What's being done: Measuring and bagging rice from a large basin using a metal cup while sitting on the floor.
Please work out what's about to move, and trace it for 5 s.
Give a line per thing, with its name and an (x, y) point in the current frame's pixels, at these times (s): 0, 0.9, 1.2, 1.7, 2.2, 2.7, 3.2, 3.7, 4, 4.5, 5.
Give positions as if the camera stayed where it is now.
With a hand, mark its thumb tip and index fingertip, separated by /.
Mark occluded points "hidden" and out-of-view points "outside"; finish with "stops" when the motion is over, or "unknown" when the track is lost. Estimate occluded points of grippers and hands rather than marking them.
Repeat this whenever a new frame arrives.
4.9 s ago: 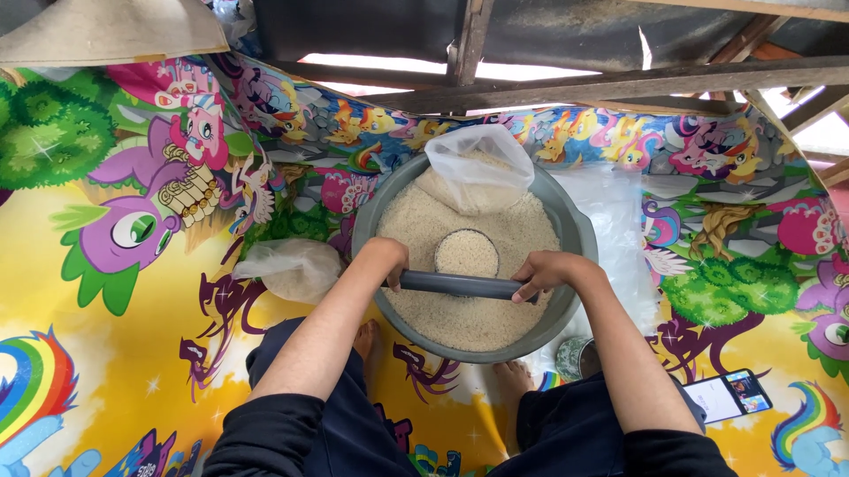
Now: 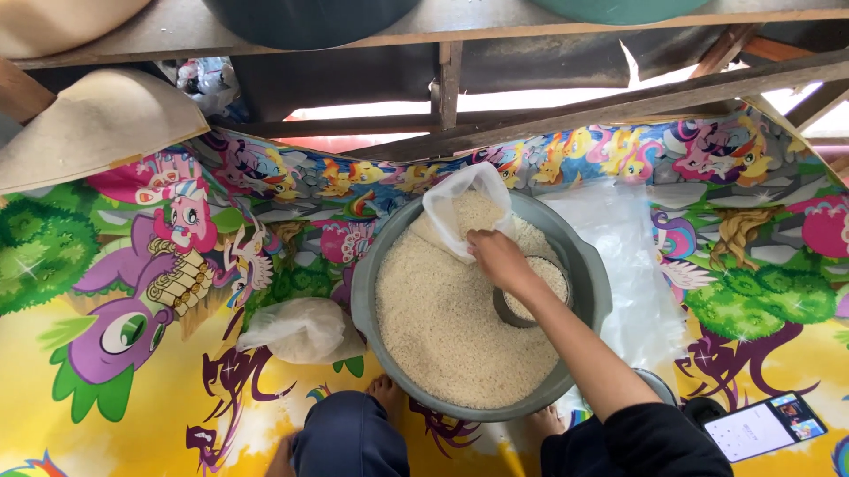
metal measuring cup: (536, 291) (536, 291) (536, 291) (536, 291) (527, 297) (522, 294) (522, 297) (525, 294) (535, 290) (554, 271) (541, 258)
open clear plastic bag of rice: (464, 212) (441, 299) (457, 312) (446, 303) (445, 307) (445, 306) (438, 302) (442, 299) (440, 299) (443, 297) (449, 306)
left hand: (307, 438)/(306, 426) (422, 286)/(399, 277) (424, 285)/(418, 281) (418, 287)/(431, 267) (436, 281)/(426, 256) (421, 255)/(419, 255) (490, 303)/(469, 287) (478, 332)/(466, 314) (476, 328)/(470, 312) (473, 338)/(487, 301) (432, 272)/(433, 256)
right hand: (473, 251)/(474, 250) (461, 367)/(448, 363) (462, 383)/(469, 382) (570, 276)/(565, 291) (566, 267)/(548, 296) (559, 265)/(541, 296) (550, 265)/(542, 298) (550, 268)/(548, 286) (565, 265)/(555, 283) (589, 243)/(573, 260) (571, 224)/(555, 254)

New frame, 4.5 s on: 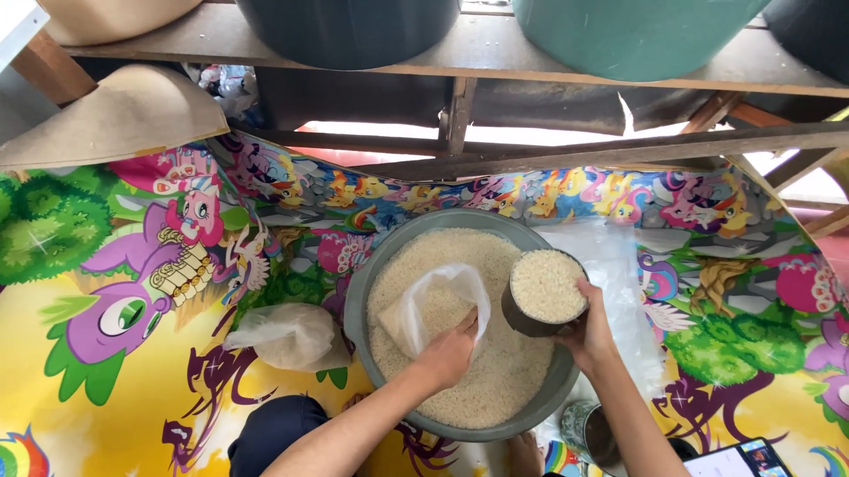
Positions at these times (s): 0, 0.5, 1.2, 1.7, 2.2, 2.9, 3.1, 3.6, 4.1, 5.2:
metal measuring cup: (545, 293) (535, 278) (520, 283) (517, 283) (512, 280) (511, 279) (511, 279) (511, 278) (513, 278) (518, 273)
left hand: (463, 352)/(478, 317) (429, 284)/(431, 269) (417, 286)/(413, 305) stops
right hand: (580, 269)/(564, 285) (565, 248)/(548, 276) (538, 254)/(539, 274) (527, 253)/(555, 271) (515, 254)/(560, 265) (504, 256)/(559, 255) (518, 263)/(549, 262) (503, 258)/(560, 253) (503, 262)/(563, 252) (504, 260)/(569, 247)

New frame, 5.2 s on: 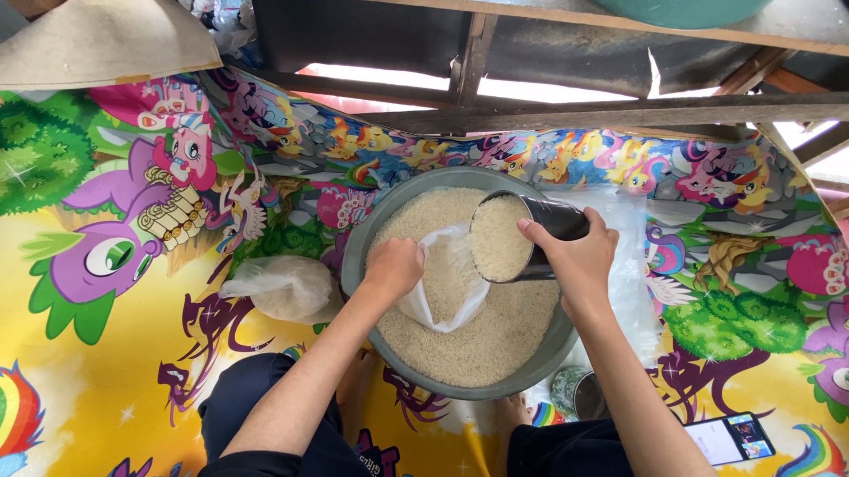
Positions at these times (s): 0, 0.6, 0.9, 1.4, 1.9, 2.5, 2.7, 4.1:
right hand: (516, 220)/(583, 213) (515, 217)/(587, 206) (512, 218)/(586, 204) (510, 219)/(585, 197) (509, 218)/(583, 191) (503, 218)/(582, 186) (503, 218)/(582, 185) (497, 223)/(579, 182)

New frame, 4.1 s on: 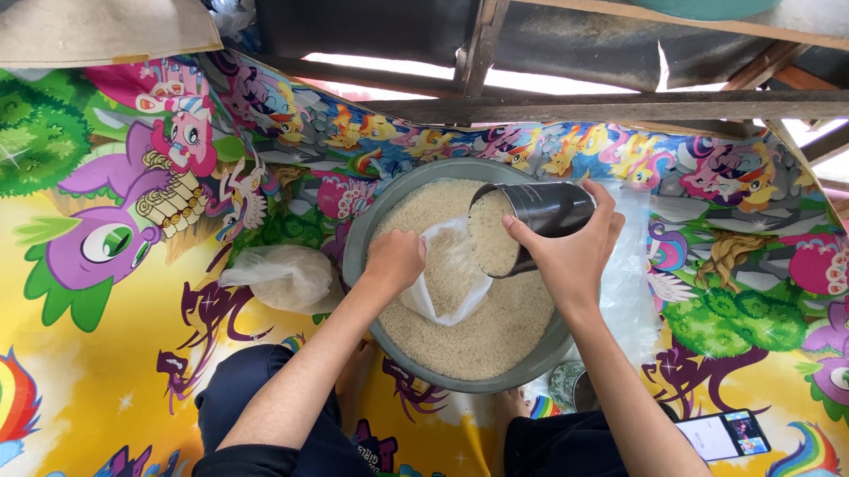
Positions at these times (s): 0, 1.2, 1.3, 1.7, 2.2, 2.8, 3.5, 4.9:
metal measuring cup: (529, 224) (528, 223) (529, 223) (528, 222) (527, 222) (525, 218) (524, 216) (504, 216)
left hand: (419, 239)/(409, 257) (421, 239)/(409, 256) (421, 239)/(409, 256) (421, 240)/(408, 256) (419, 239)/(410, 258) (419, 238)/(409, 257) (421, 239)/(409, 258) (401, 233)/(392, 254)
right hand: (501, 216)/(585, 176) (498, 216)/(586, 184) (500, 217)/(590, 188) (496, 218)/(588, 190) (492, 219)/(589, 186) (490, 221)/(585, 184) (488, 222)/(584, 181) (466, 229)/(561, 176)

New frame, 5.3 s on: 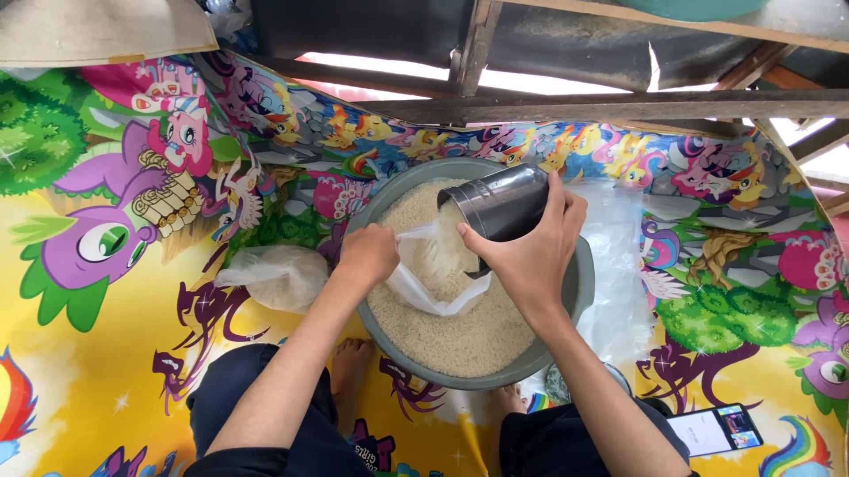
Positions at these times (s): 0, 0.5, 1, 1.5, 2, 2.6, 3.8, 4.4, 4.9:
metal measuring cup: (496, 212) (498, 207) (501, 205) (505, 204) (505, 202) (504, 202) (510, 200) stops
right hand: (457, 228)/(551, 173) (458, 223)/(554, 169) (461, 220)/(559, 166) (464, 219)/(565, 165) (463, 219)/(564, 164) (462, 220)/(563, 164) (465, 217)/(566, 160) stops

